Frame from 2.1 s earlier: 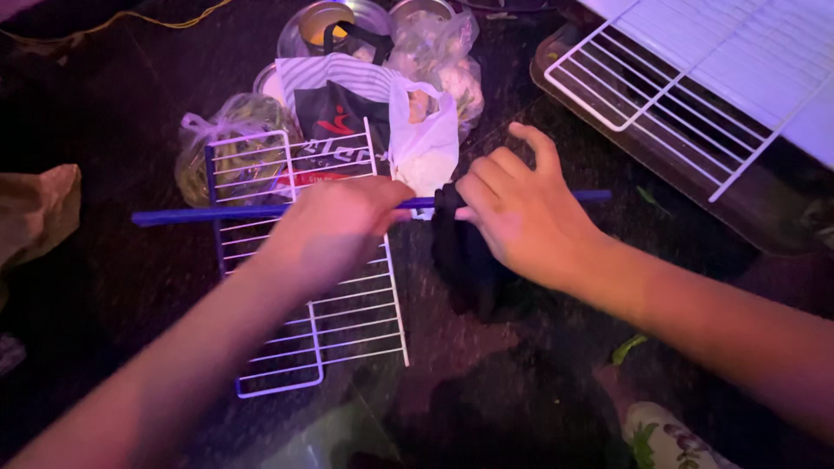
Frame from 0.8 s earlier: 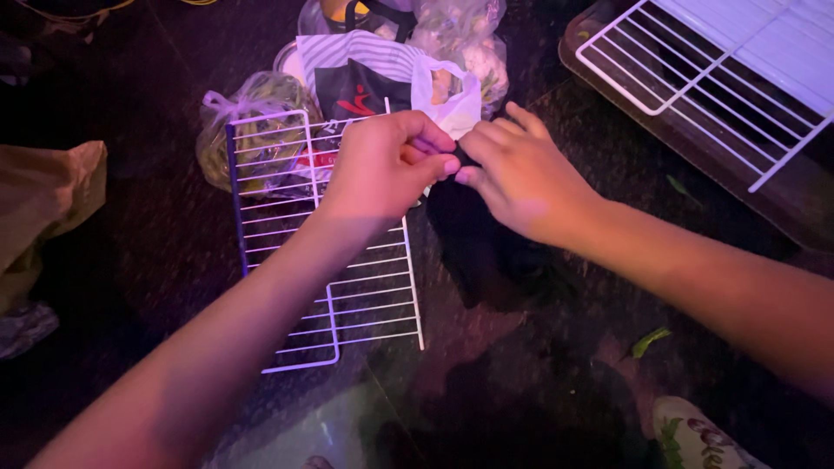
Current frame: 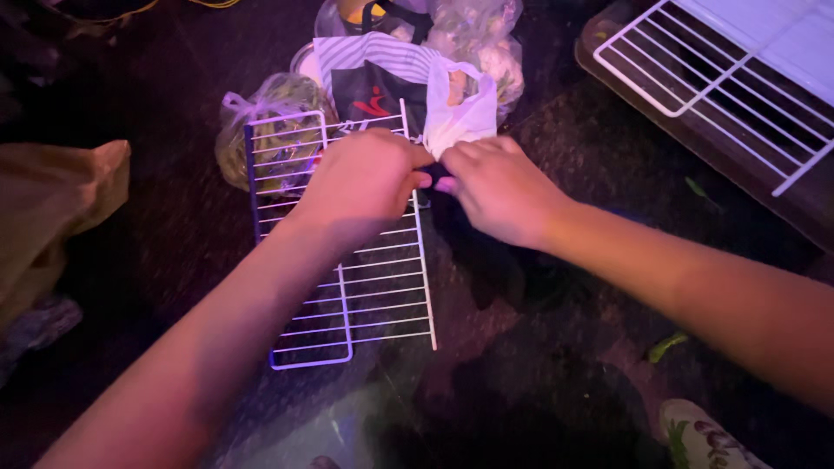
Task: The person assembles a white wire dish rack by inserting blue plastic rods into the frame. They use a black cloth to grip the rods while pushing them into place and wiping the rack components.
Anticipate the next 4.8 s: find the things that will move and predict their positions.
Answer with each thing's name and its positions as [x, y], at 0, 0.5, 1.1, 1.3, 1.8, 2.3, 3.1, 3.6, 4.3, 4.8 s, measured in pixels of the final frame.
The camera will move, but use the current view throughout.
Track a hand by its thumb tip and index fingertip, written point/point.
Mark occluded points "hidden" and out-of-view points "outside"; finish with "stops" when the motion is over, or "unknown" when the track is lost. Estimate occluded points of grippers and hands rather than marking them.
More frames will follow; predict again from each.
blue plastic rod: [435, 171] [440, 180] [365, 180] [362, 186] [237, 186] [428, 194] [512, 120] [526, 141] [545, 124] [545, 129]
black cloth: [485, 248] [490, 249] [490, 251] [488, 253] [499, 246] [516, 241] [555, 211] [560, 214] [583, 202] [581, 213]
left hand: [420, 183]/[423, 165] [382, 196]/[393, 188] [401, 198]/[422, 184] [415, 187]/[427, 169] [345, 190]/[357, 177] [431, 209]/[445, 186] [553, 141]/[548, 118] [558, 155]/[552, 129] [562, 137]/[565, 117] [563, 142]/[564, 120]
right hand: [449, 189]/[459, 174] [459, 194]/[470, 180] [457, 193]/[465, 177] [451, 192]/[461, 175] [493, 182]/[495, 174] [524, 182]/[554, 178] [594, 150]/[598, 121] [591, 142]/[601, 140] [636, 88]/[653, 43] [627, 85]/[624, 84]

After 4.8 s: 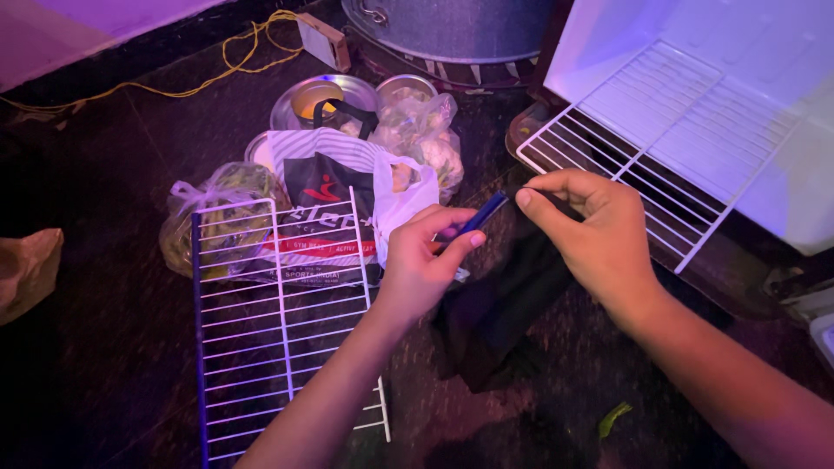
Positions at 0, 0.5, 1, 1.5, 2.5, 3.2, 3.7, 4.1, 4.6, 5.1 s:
blue plastic rod: [467, 229] [469, 232] [466, 224] [466, 226] [392, 249] [343, 262] [338, 276] [386, 280] [447, 241] [442, 236]
black cloth: [502, 302] [501, 306] [499, 305] [497, 306] [461, 294] [433, 303] [436, 311] [456, 307] [492, 296] [508, 297]
left hand: [482, 240]/[482, 221] [482, 243]/[482, 221] [480, 230]/[486, 202] [480, 225]/[488, 194] [419, 163]/[424, 141] [352, 174]/[353, 148] [349, 184]/[351, 164] [424, 183]/[424, 154] [473, 159]/[473, 139] [479, 143]/[487, 126]
right hand: [524, 198]/[523, 195] [519, 202]/[519, 193] [508, 209]/[504, 196] [498, 215]/[501, 206] [434, 173]/[434, 158] [359, 172]/[368, 166] [356, 187]/[367, 182] [447, 178]/[449, 175] [477, 171]/[488, 166] [488, 167]/[500, 150]

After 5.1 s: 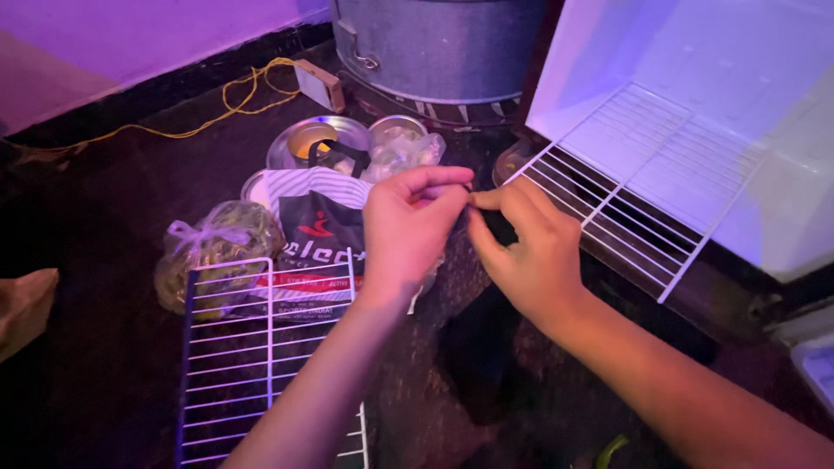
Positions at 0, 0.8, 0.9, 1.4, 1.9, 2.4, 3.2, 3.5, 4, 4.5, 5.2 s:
blue plastic rod: [428, 274] [416, 267] [405, 271] [392, 284] [413, 285] [422, 287] [419, 279] [424, 287] [418, 275] [408, 276] [415, 285]
black cloth: [493, 332] [469, 348] [459, 354] [438, 361] [450, 352] [454, 351] [451, 357] [454, 358] [446, 357] [445, 356] [448, 364]
left hand: [462, 185]/[470, 169] [390, 193]/[402, 168] [376, 198]/[389, 172] [382, 217]/[376, 195] [409, 225]/[417, 200] [413, 212]/[430, 204] [416, 212]/[432, 199] [426, 216]/[441, 201] [411, 199]/[423, 182] [400, 198]/[412, 185] [413, 211]/[424, 197]
right hand: [471, 208]/[480, 194] [409, 209]/[409, 191] [399, 212]/[401, 199] [390, 226]/[395, 212] [433, 235]/[435, 220] [435, 243]/[446, 220] [442, 239]/[443, 218] [442, 231]/[440, 211] [436, 234]/[430, 213] [419, 228]/[424, 222] [433, 230]/[436, 217]

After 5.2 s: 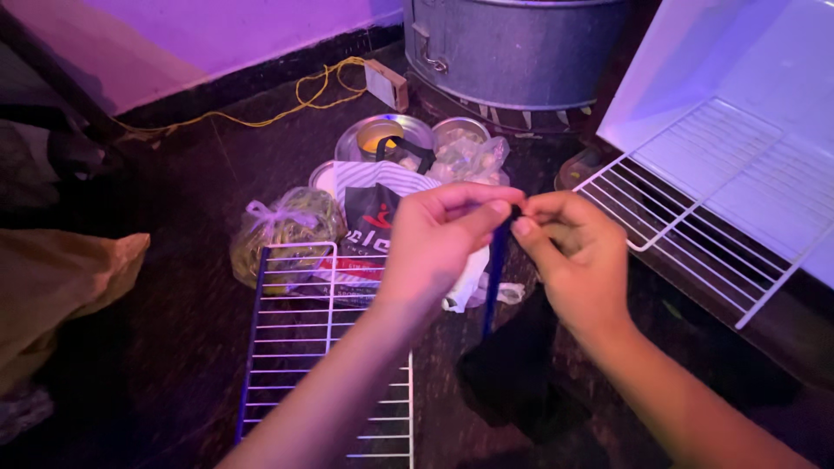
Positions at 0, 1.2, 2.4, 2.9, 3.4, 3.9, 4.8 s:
blue plastic rod: [495, 274] [510, 281] [492, 266] [470, 258] [426, 239] [407, 223] [354, 228]
black cloth: [519, 354] [525, 350] [511, 348] [502, 366] [495, 366] [490, 370] [479, 383]
left hand: [501, 200]/[513, 188] [533, 206]/[497, 205] [499, 192]/[470, 207] [468, 180]/[447, 192] [391, 168]/[397, 152] [422, 249]/[421, 236] [336, 174]/[338, 180]
right hand: [515, 222]/[519, 210] [551, 234]/[562, 229] [517, 218]/[523, 207] [485, 274]/[488, 268] [453, 300]/[457, 291] [424, 270]/[430, 264] [396, 278]/[403, 280]

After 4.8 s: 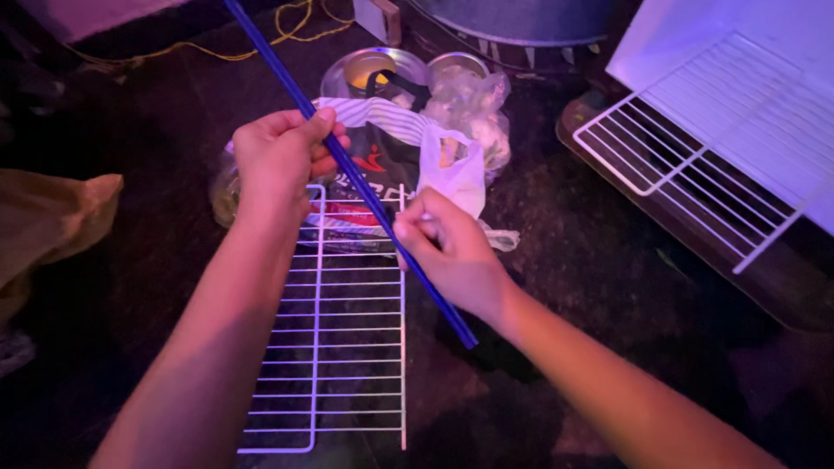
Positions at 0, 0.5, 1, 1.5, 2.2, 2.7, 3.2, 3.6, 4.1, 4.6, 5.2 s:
blue plastic rod: [349, 169] [324, 157] [308, 129] [422, 163] [427, 192] [371, 182] [311, 109] [384, 138] [454, 79] [490, 129] [402, 138]
black cloth: [493, 332] [484, 342] [491, 338] [518, 379] stops
white wire rack: [727, 138] [727, 138] [727, 138] [744, 133] [691, 157] [551, 244] [488, 201] [511, 241] [716, 250] hidden [788, 211]
left hand: [329, 107]/[331, 115] [295, 93]/[297, 104] [271, 63]/[271, 65] [435, 147]/[436, 154] [442, 171]/[448, 162] [386, 89]/[404, 108] [354, 82]/[377, 112] [427, 110]/[436, 120] [457, 94]/[450, 79] [483, 152]/[499, 96] [425, 141]/[455, 101]
right hand: [396, 224]/[403, 227] [425, 270]/[431, 271] [485, 363]/[484, 353] [642, 193]/[655, 176] [553, 219]/[576, 166] [487, 415]/[460, 370] [456, 277]/[444, 249] [431, 88]/outside [490, 96]/[534, 73] [534, 135]/[547, 117] [552, 127]/[562, 125]

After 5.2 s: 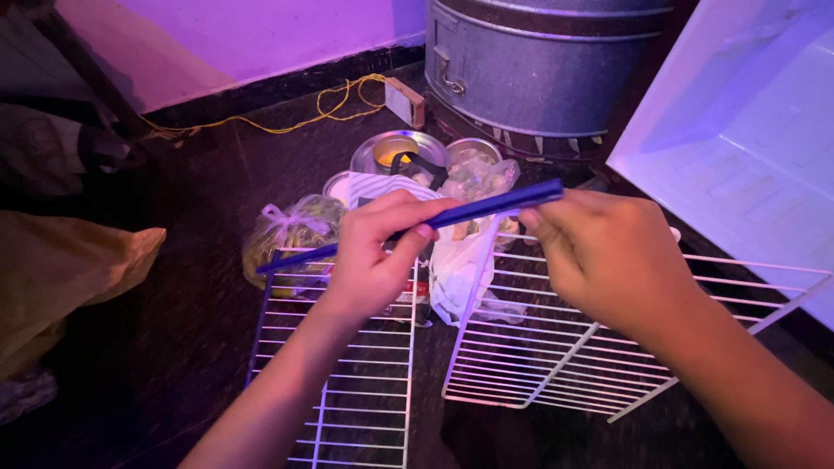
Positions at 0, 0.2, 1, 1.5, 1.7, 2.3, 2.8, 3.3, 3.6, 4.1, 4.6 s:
blue plastic rod: [410, 227] [375, 232] [353, 235] [327, 226] [310, 229] [419, 263] [449, 293] [479, 277] [481, 273] [372, 118] [418, 64]
white wire rack: [597, 322] [597, 323] [593, 324] [592, 327] [594, 327] [598, 327] [604, 322] [608, 330] [611, 330] [612, 323] [608, 308]
left hand: [429, 229]/[453, 201] [395, 234]/[419, 212] [379, 238]/[406, 217] [380, 234]/[393, 214] [375, 240]/[396, 217] [425, 269]/[434, 247] [467, 284]/[476, 265] [483, 262]/[501, 238] [502, 263]/[509, 239] [293, 36]/[291, 19] outside
right hand: [530, 225]/[539, 222] [530, 219]/[532, 213] [532, 220]/[531, 218] [525, 236]/[525, 229] [525, 241]/[525, 233] [534, 226]/[522, 210] [548, 222]/[532, 209] [542, 220]/[536, 218] [539, 210]/[540, 209] [522, 214]/[532, 210] [476, 224]/[502, 200]

